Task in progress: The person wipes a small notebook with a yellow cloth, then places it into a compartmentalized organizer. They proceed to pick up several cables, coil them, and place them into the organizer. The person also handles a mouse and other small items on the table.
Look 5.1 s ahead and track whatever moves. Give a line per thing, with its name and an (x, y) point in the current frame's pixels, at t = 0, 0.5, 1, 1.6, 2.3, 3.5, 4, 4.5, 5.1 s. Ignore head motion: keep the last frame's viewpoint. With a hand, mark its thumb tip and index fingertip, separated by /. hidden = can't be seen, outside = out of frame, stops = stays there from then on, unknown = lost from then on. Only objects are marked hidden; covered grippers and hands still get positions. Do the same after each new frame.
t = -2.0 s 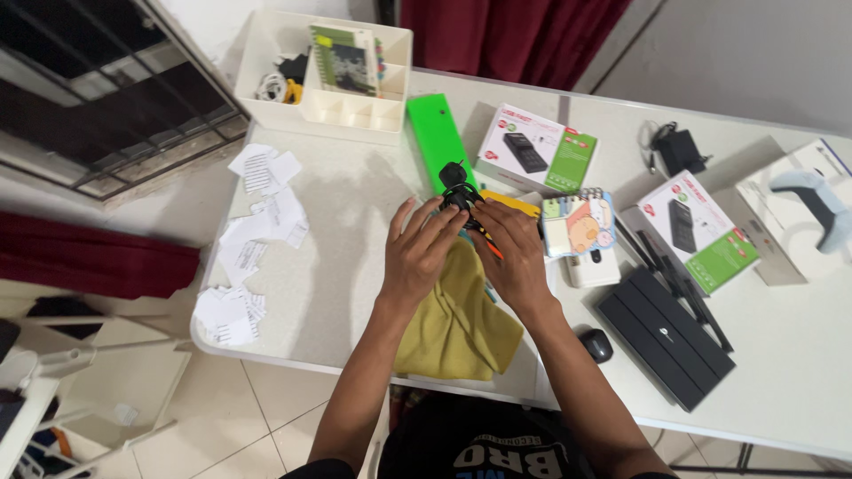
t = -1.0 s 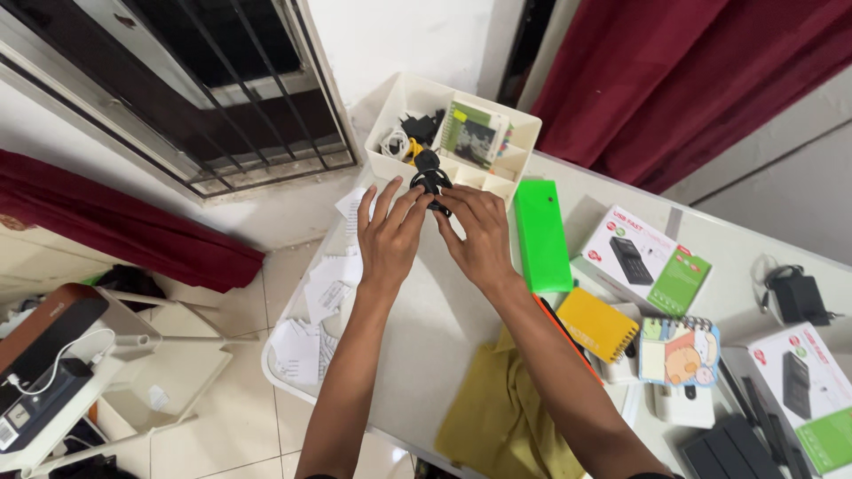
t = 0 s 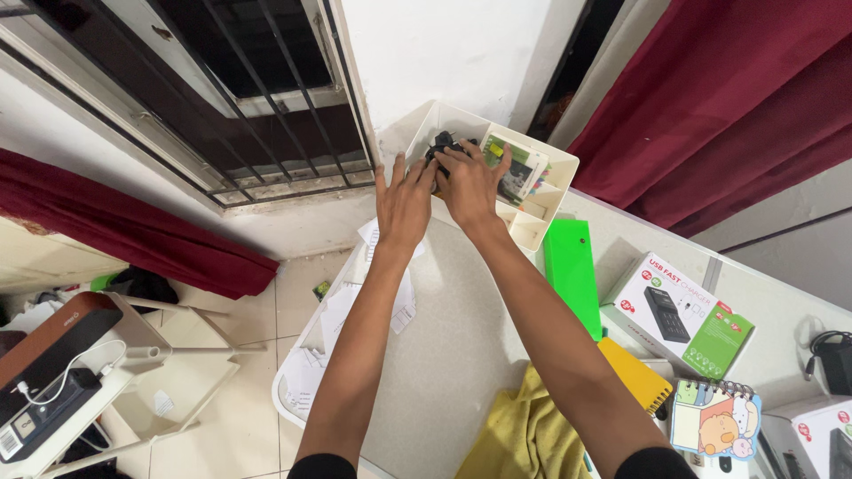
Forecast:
black power adapter with cord: (835, 363) (835, 363) (835, 363) (835, 363) (835, 363) (835, 363) (835, 363) (848, 362) outside
left hand: (423, 183)/(431, 160) (433, 215)/(439, 188) (487, 314)/(488, 290) (607, 434)/(608, 406) (661, 478)/(675, 438) (766, 461)/(779, 427) outside outside outside
right hand: (440, 173)/(438, 157) (460, 216)/(449, 198) (506, 308)/(496, 299) (622, 436)/(621, 419) outside/(706, 460) outside/(812, 466) outside outside outside

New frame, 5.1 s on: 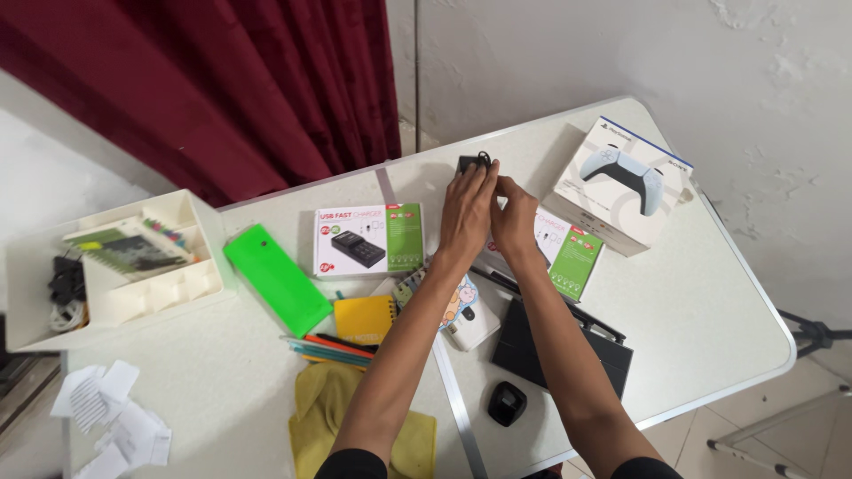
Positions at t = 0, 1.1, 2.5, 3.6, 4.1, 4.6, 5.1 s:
black power adapter with cord: (474, 166) (370, 273) (205, 361) (55, 301) (61, 308) (57, 311) (62, 277)
left hand: (485, 194)/(493, 161) (367, 333)/(373, 307) (203, 398)/(167, 386) (62, 333)/(12, 318) (67, 342)/(41, 334) (27, 366)/(18, 333) (30, 337)/outside
right hand: (490, 189)/(491, 178) (376, 321)/(379, 283) (191, 404)/(168, 370) (46, 331)/(16, 313) (69, 331)/(54, 320) (45, 349)/(42, 325) (33, 316)/(35, 312)

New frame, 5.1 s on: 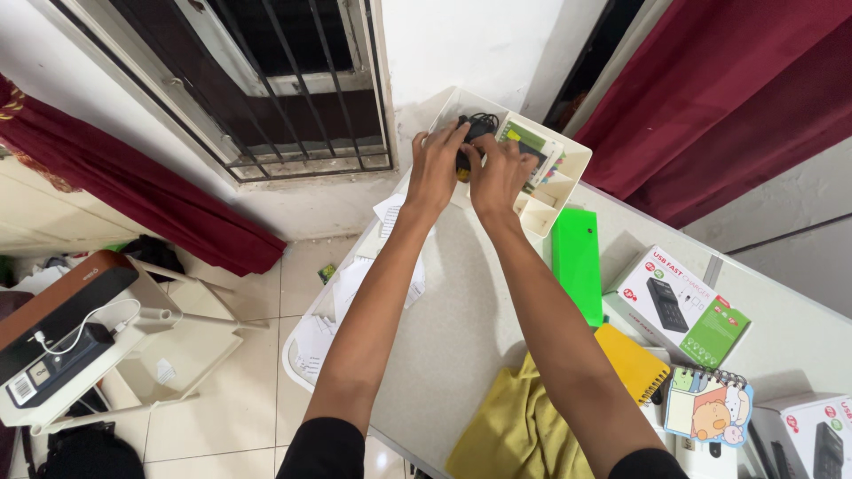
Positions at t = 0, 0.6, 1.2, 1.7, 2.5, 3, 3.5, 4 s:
left hand: (445, 158)/(464, 122) (447, 167)/(459, 137) (463, 192)/(466, 165) (490, 276)/(497, 250) (560, 445)/(573, 407) (589, 478)/(595, 445) stops
right hand: (468, 150)/(471, 148) (482, 134)/(485, 121) (478, 187)/(476, 166) (505, 270)/(503, 251) (577, 440)/(583, 416) outside/(602, 462) outside/(604, 463) outside/(613, 468)

